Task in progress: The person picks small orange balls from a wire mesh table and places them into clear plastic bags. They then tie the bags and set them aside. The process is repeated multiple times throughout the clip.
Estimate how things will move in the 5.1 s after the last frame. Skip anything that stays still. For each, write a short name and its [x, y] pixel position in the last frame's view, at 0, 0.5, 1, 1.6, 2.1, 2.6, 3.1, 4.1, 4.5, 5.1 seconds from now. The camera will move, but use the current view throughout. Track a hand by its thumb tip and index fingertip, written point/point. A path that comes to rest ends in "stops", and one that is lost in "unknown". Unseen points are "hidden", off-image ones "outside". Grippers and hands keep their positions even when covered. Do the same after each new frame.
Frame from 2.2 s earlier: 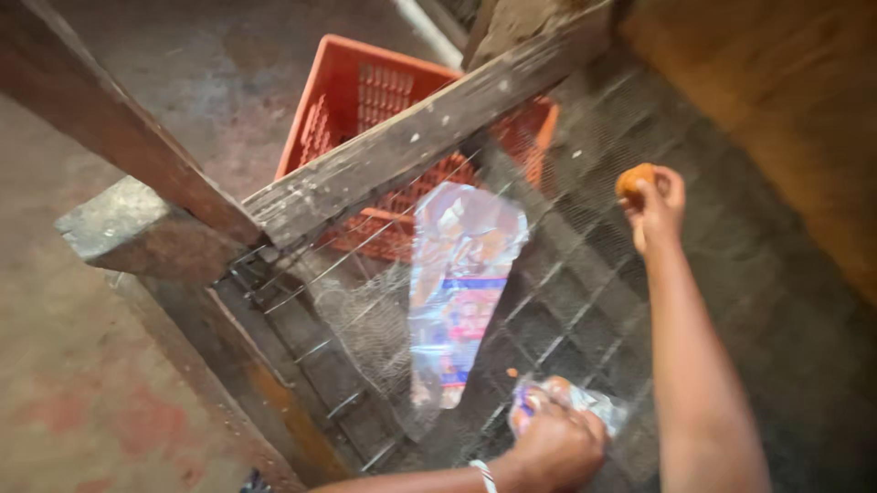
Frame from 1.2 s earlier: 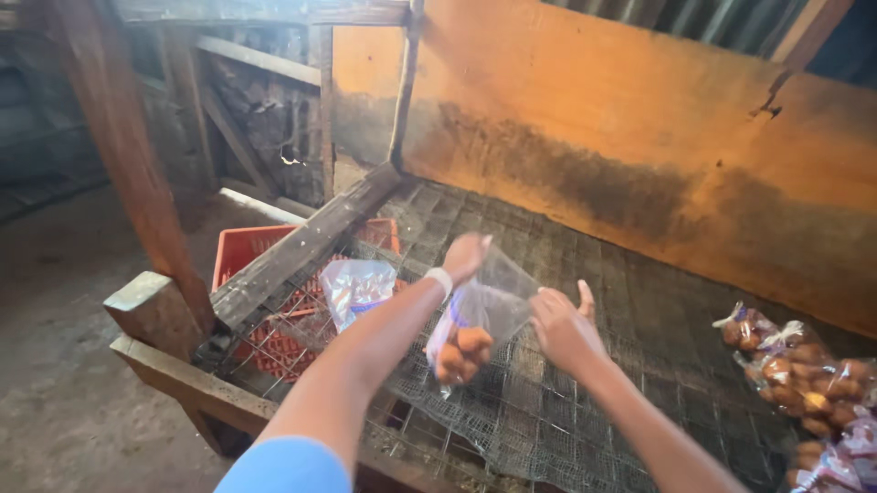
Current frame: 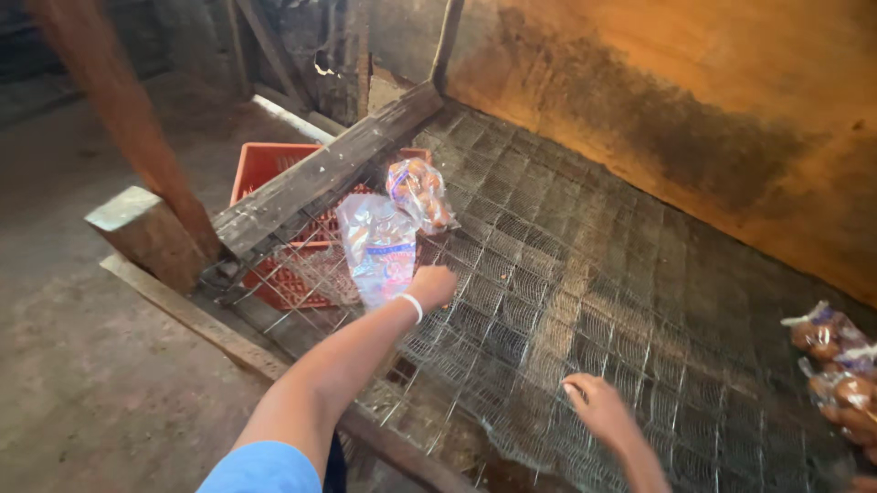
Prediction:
empty clear printed plastic bag: [377, 249] [377, 249] [377, 249] [377, 249] [377, 249] [377, 249] [377, 249] [383, 236] [378, 237] [522, 344]
left hand: [446, 290]/[441, 290] [442, 295]/[437, 294] [532, 373]/[538, 364] [512, 349]/[516, 344] [505, 349]/[504, 342] [487, 266]/[484, 267] [499, 264]/[501, 264] [422, 283]/[409, 237] [394, 265]/[385, 255] [507, 302]/[509, 302]
right hand: [568, 391]/[567, 386] [567, 386]/[565, 380] [567, 363]/[537, 366] [577, 369]/[569, 362] [592, 365]/[583, 360] [559, 379]/[552, 384] [557, 379]/[550, 387] [594, 365]/[580, 364] [586, 374]/[571, 375] [587, 380]/[581, 371]

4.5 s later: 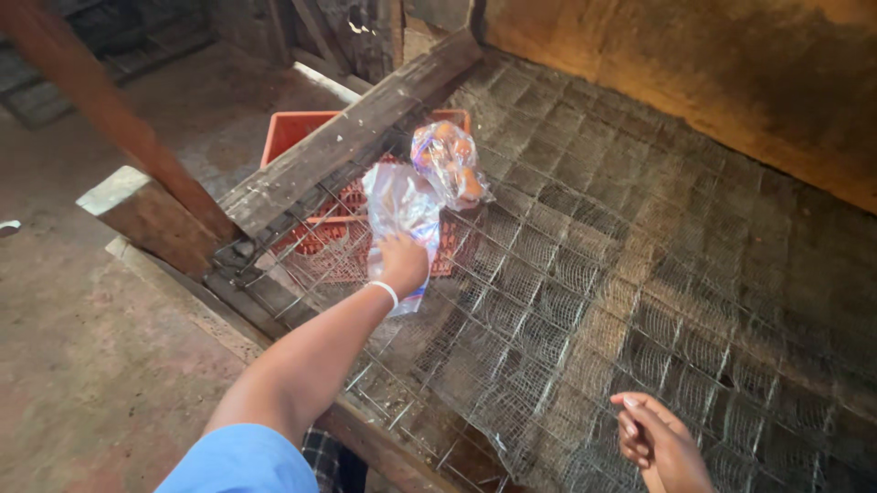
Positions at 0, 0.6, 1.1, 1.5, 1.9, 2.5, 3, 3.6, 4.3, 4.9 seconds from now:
empty clear printed plastic bag: [403, 226] [552, 368] [428, 265] [428, 297] [441, 258] [462, 254] [483, 260] [475, 269] [534, 291] [483, 276]
small orange dough crumbs: hidden hidden hidden hidden hidden hidden [672, 405] [622, 407] hidden hidden
left hand: [419, 258]/[410, 247] [537, 316]/[540, 314] [429, 225]/[431, 219] [437, 265]/[430, 249] [448, 256]/[450, 224] [459, 249]/[463, 245] [510, 310]/[527, 290] [565, 361]/[586, 344] [524, 285]/[533, 275] [497, 241]/[503, 206]
right hand: [634, 404]/[616, 402] [636, 407]/[631, 394] [637, 408]/[629, 396] [627, 407]/[617, 402] [651, 417]/[652, 397] [667, 407]/[662, 391] [668, 418]/[666, 385] [621, 407]/[617, 389] [642, 395]/[637, 398] [669, 393]/[652, 390]

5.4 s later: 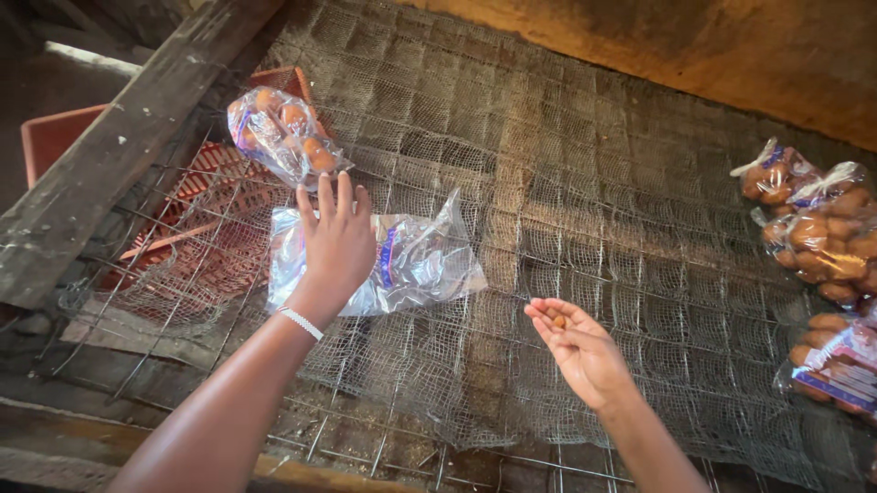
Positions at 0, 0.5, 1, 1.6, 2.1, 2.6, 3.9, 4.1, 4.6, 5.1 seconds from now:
empty clear printed plastic bag: [336, 260] [331, 258] [330, 259] [328, 259] [328, 259] [322, 255] [225, 202] [179, 255] [314, 310] outside
left hand: [363, 225]/[354, 187] [362, 242]/[337, 209] [364, 243]/[339, 215] [365, 251]/[342, 224] [362, 239]/[355, 239] [380, 285]/[373, 233] [305, 187]/[312, 172] [307, 186]/[312, 162] [374, 199]/[375, 195] [438, 286]/[454, 270]
right hand: [554, 333]/[543, 301] [558, 308]/[541, 314] [574, 301]/[536, 297] [544, 316]/[533, 301] [553, 312]/[541, 314] [550, 325]/[545, 311] [755, 296]/[787, 281] [713, 281]/[785, 254] [457, 366]/[496, 272] [522, 317]/[525, 286]

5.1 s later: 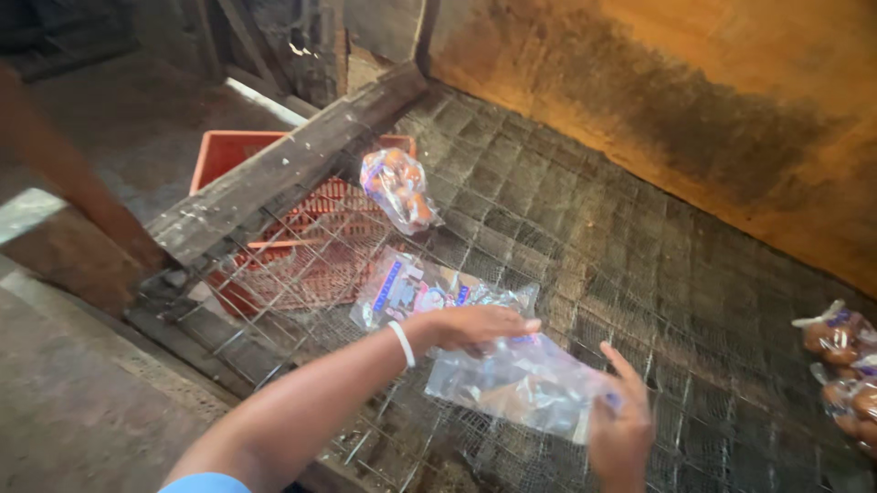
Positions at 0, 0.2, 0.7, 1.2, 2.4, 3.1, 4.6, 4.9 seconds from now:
empty clear printed plastic bag: [528, 383] [565, 385] [518, 352] [518, 352] [518, 352] [518, 352] [518, 352] [531, 356]
empty clear printed plastic bag: [436, 294] [436, 294] [439, 303] [448, 313] [506, 341] [496, 353] [480, 325] [528, 353]
left hand: [514, 343]/[528, 335] [478, 345]/[484, 345] [426, 337]/[429, 295] [432, 310]/[433, 309] [491, 308]/[505, 297] [480, 308]/[490, 310] [477, 281]/[484, 284] [522, 357]/[542, 334]
right hand: [588, 386]/[595, 361] [612, 381]/[599, 375] [626, 380]/[629, 381] [598, 384]/[602, 384] [552, 410]/[599, 354] [557, 413]/[592, 366] [558, 418]/[575, 390] [532, 406]/[567, 358]

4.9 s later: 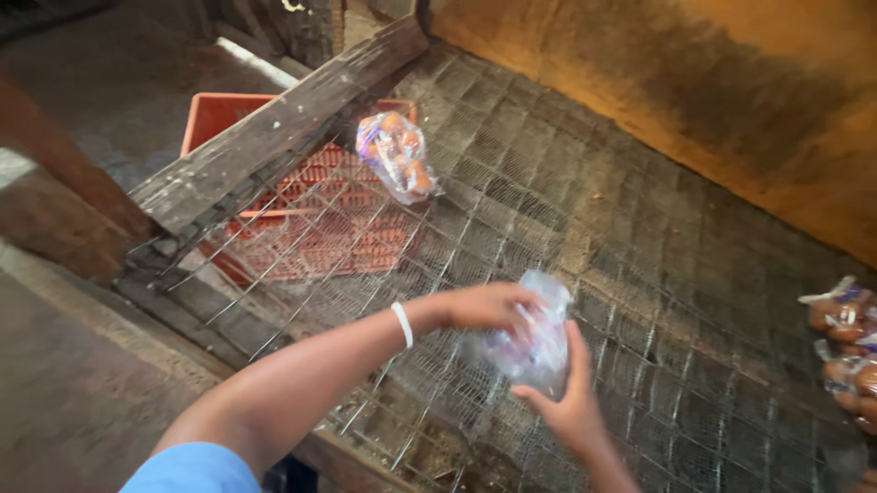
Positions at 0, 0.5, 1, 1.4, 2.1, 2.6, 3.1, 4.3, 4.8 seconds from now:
empty clear printed plastic bag: [534, 349] [557, 399] [596, 413] [592, 418] [582, 384] [609, 350] [630, 352] [566, 387] [577, 377]
empty clear printed plastic bag: [528, 326] [553, 363] [556, 330] [567, 334] [529, 326] [537, 310] [555, 320] [555, 313] [554, 331]
left hand: [521, 328]/[542, 304] [538, 357]/[548, 330] [515, 267]/[516, 274] [502, 309]/[529, 247] [463, 222]/[452, 210] [554, 376]/[558, 340] [545, 346]/[537, 340] [552, 341]/[542, 348] [524, 317]/[526, 298]
right hand: [531, 377]/[568, 328] [592, 360]/[592, 347] [619, 353]/[622, 344] [625, 354]/[624, 350] [617, 362]/[628, 354] [600, 355]/[607, 333] [624, 354]/[640, 335] [574, 361]/[576, 359] [620, 362]/[620, 365]

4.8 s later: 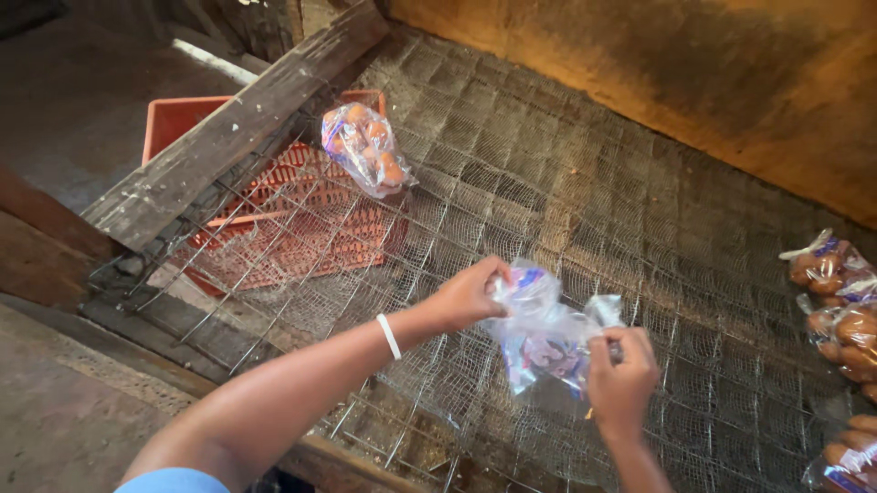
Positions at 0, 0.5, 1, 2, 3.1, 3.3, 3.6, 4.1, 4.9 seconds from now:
empty clear printed plastic bag: [548, 359] [527, 364] [539, 368] [480, 372] stops
empty clear printed plastic bag: [532, 312] [499, 300] [535, 332] [501, 308] [500, 309] [501, 299] [497, 286] [478, 288] [466, 290]
left hand: [500, 301]/[502, 281] [490, 298]/[499, 287] [517, 316]/[525, 302] [508, 309]/[502, 292] [517, 296]/[515, 281] [505, 278]/[501, 274] [504, 262]/[505, 232] [476, 231]/[497, 231] [465, 225]/[489, 203]
right hand: [597, 338]/[598, 341] [527, 360]/[548, 337] [579, 346]/[584, 347] [497, 384]/[511, 391] [496, 398]/[508, 403] stops

